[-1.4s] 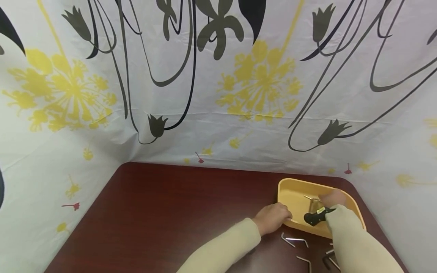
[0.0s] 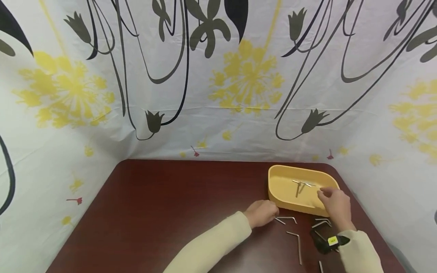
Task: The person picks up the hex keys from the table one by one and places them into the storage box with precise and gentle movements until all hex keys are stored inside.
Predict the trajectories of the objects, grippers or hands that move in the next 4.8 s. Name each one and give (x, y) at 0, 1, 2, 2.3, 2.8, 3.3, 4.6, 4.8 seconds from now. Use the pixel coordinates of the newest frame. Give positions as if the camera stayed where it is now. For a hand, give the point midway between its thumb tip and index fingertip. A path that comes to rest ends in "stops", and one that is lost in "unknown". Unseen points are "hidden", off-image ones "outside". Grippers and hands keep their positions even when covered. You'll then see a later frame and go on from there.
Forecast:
small silver hex key: (280, 221) (280, 221) (279, 218) (278, 217) (280, 211) (281, 206) (288, 190) (292, 189)
left hand: (278, 217) (278, 220) (276, 217) (277, 215) (278, 210) (281, 203) (287, 188) (289, 187)
right hand: (324, 192) (318, 210) stops

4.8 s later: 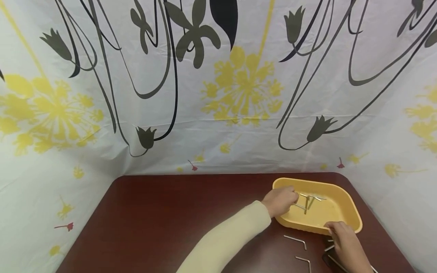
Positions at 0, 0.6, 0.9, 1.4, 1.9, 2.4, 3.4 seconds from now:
small silver hex key: (299, 206) (310, 199) (313, 196) (316, 196) (323, 200) (330, 203) (322, 212)
left hand: (295, 205) (305, 198) (309, 196) (317, 191) (326, 192) (328, 198) (328, 204)

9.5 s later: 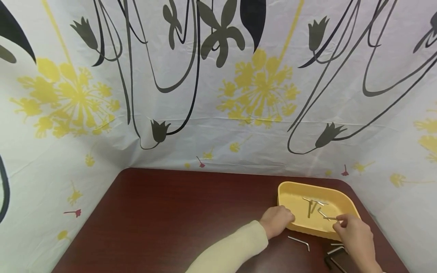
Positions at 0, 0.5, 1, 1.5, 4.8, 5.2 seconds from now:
long silver hex key: (333, 218) (333, 211) (334, 212) (333, 212) (320, 209) (320, 209)
right hand: (342, 223) (341, 214) (336, 206) (334, 203) (331, 194) (344, 193)

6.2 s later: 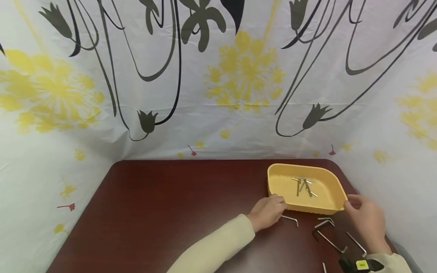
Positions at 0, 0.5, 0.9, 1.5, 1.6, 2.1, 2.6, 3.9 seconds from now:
medium silver hex key: (290, 218) (290, 218) (293, 221) (292, 224) (292, 224) (292, 223) (293, 217) (294, 187)
left hand: (289, 209) (288, 222) (289, 224) (290, 223) (290, 223) (288, 220) (288, 215) (289, 184)
right hand: (351, 200) (348, 218) (339, 215) (335, 211) stops

